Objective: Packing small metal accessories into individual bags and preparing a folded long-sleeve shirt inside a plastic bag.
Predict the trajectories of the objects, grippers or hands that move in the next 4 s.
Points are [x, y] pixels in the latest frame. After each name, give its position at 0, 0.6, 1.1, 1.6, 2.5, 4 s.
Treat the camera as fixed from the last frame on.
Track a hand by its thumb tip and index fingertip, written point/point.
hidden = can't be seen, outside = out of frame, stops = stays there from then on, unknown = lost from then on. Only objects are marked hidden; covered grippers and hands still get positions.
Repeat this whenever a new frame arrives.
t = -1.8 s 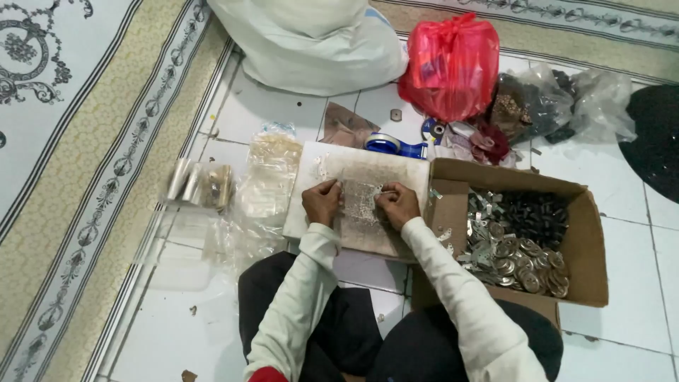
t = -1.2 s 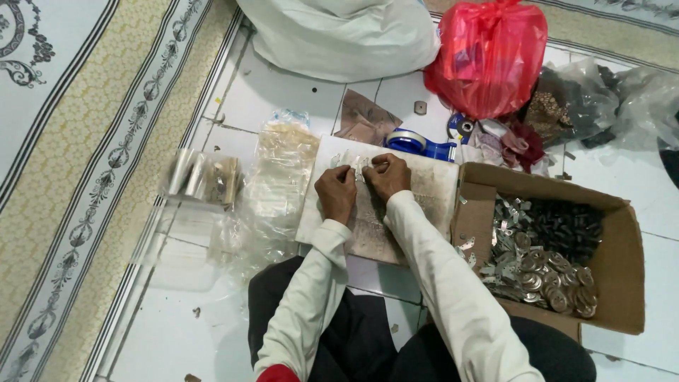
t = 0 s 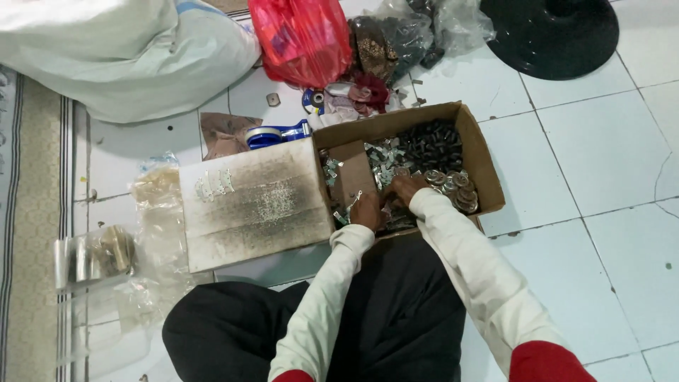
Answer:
curved silver metal plate: hidden hidden [383, 202] [320, 177] [237, 186] [232, 181]
curved silver metal plate: hidden [404, 172] [406, 172] [364, 170] [271, 175] [245, 181]
left hand: [384, 214]/[378, 209] [379, 207]/[383, 203] [384, 193]/[386, 194] [317, 179]/[316, 175] [237, 185]/[236, 185] [364, 191]/[359, 181]
right hand: [392, 203]/[387, 201] [398, 174]/[399, 172] [404, 175]/[408, 169] [363, 175]/[368, 165] [264, 175]/[265, 170] [379, 199]/[374, 193]

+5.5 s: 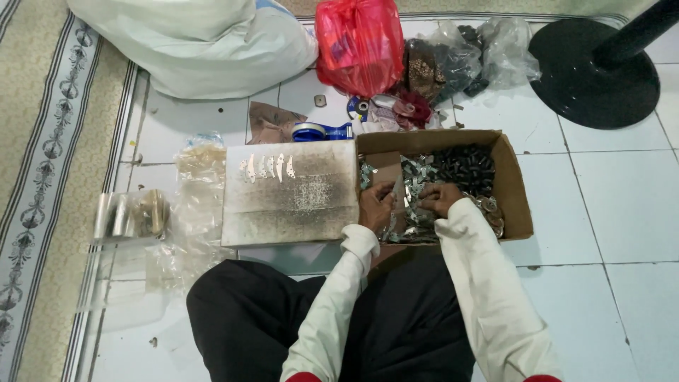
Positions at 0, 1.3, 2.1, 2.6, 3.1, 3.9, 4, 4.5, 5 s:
curved silver metal plate: hidden [316, 150] [306, 164] stops
curved silver metal plate: hidden hidden hidden hidden hidden [351, 174] [335, 173] [320, 169] [320, 169]
left hand: [394, 193]/[396, 184] [305, 166]/[301, 159] [397, 209]/[397, 209] [399, 204]/[401, 203] [404, 203]/[405, 197] [319, 174]/[315, 170] [312, 170]/[309, 166] [309, 167]/[306, 165] [381, 202]/[382, 200]
right hand: [418, 202]/[418, 195] [313, 165]/[317, 142] [416, 205]/[414, 199] [419, 209]/[412, 206] [420, 194]/[417, 187] [350, 176]/[352, 170] [335, 174]/[335, 169] [347, 169]/[348, 160] [412, 194]/[409, 190]

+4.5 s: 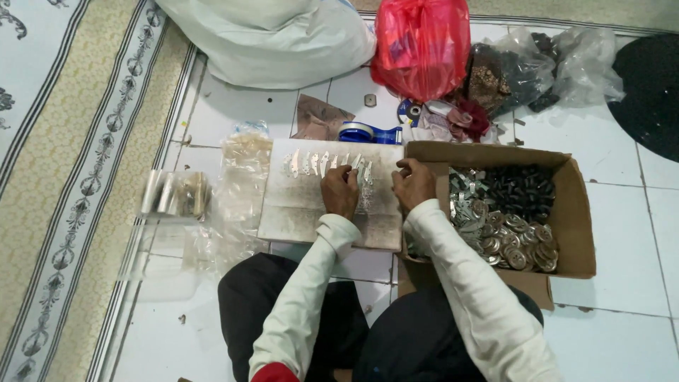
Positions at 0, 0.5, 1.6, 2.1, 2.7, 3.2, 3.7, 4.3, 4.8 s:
curved silver metal plate: hidden hidden hidden hidden hidden hidden [396, 185] [278, 186] [278, 190]
curved silver metal plate: hidden hidden hidden hidden [455, 199] [452, 203] [433, 185] [286, 192] [289, 191]
left hand: [354, 171]/[350, 168] [423, 215]/[425, 214] [428, 217]/[425, 216] [428, 216]/[425, 206] [435, 194]/[436, 193] [440, 195]/[447, 202] [395, 191]/[387, 180] [277, 191]/[276, 184] [265, 185]/[263, 180]
right hand: [393, 177]/[395, 167] [459, 212]/[456, 206] [447, 217]/[453, 219] [450, 215]/[460, 216] [460, 193]/[458, 197] [451, 194]/[456, 195] [431, 184]/[443, 171] [291, 193]/[294, 182] [328, 183]/[329, 170]

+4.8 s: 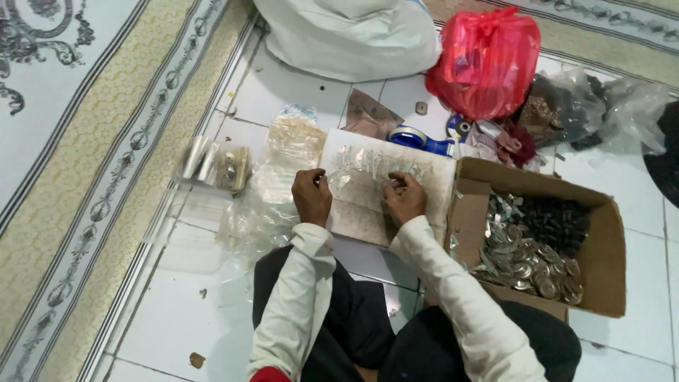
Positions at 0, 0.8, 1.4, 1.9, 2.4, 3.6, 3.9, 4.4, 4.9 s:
curved silver metal plate: hidden hidden hidden hidden hidden [446, 235] [445, 233] [380, 213] [362, 191]
curved silver metal plate: hidden hidden hidden [523, 235] [522, 233] [459, 219] [456, 214] [410, 216] [373, 198]
left hand: [323, 178]/[322, 172] [465, 241]/[469, 240] [496, 262]/[483, 263] [482, 264]/[484, 263] [494, 237]/[493, 234] [441, 238]/[445, 233] [443, 239]/[446, 233] [382, 211]/[375, 208] [359, 199]/[356, 195]
right hand: [387, 188]/[389, 176] [485, 251]/[491, 241] [498, 248]/[498, 245] [516, 236]/[513, 230] [523, 229]/[519, 224] [450, 225]/[448, 216] [451, 222]/[451, 215] [410, 215]/[412, 210] [373, 198]/[376, 194]

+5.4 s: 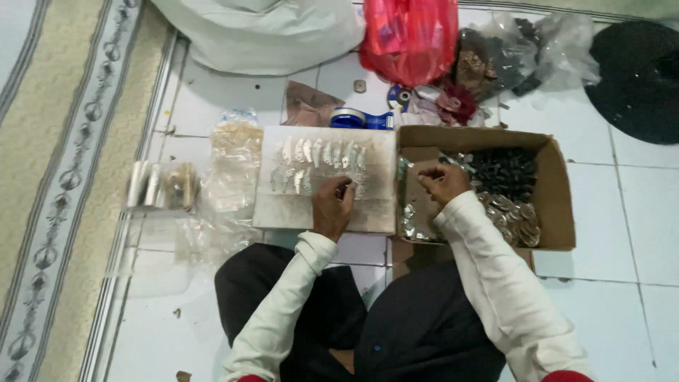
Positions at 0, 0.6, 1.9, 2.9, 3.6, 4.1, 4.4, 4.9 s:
curved silver metal plate: hidden hidden hidden hidden [448, 174] [439, 166] [398, 170] [323, 180]
curved silver metal plate: hidden hidden hidden [451, 177] [455, 187] [458, 166] [432, 158] [337, 180]
left hand: [354, 185]/[351, 180] [438, 208]/[436, 209] [436, 197]/[429, 196] [437, 180]/[440, 174] [446, 173]/[447, 168] [439, 170]/[433, 166] [398, 173]/[393, 161] [320, 180]/[317, 175]
right hand: [423, 180]/[422, 174] [466, 198]/[457, 187] [466, 193]/[459, 189] [449, 182]/[453, 178] [446, 187]/[447, 182] [453, 170]/[454, 170] [428, 169]/[431, 161] [340, 188]/[337, 178]

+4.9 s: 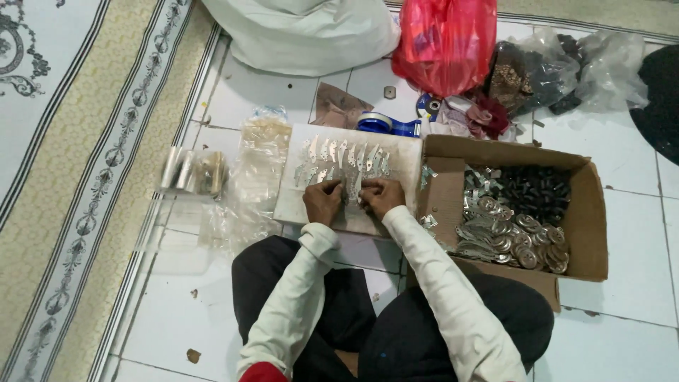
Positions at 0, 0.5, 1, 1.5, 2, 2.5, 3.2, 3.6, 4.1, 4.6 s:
curved silver metal plate: hidden hidden hidden hidden hidden hidden [470, 202] [464, 200] [443, 189] [360, 191]
curved silver metal plate: hidden hidden hidden hidden hidden hidden [474, 200] [474, 195] [474, 178] [376, 192]
left hand: [341, 186]/[339, 180] [347, 193]/[345, 191] [447, 223]/[452, 220] [459, 218]/[456, 211] [460, 234]/[459, 223] [475, 209]/[472, 207] [482, 201]/[473, 199] [470, 198]/[464, 196] [451, 199]/[447, 189] [358, 196]/[356, 189]
right hand: [360, 195]/[358, 186] [369, 194]/[372, 188] [486, 213]/[484, 206] [471, 221]/[468, 214] [485, 211]/[481, 201] [476, 202]/[480, 197] [471, 200]/[475, 192] [473, 199]/[474, 194] [476, 176]/[482, 173] [377, 194]/[381, 190]

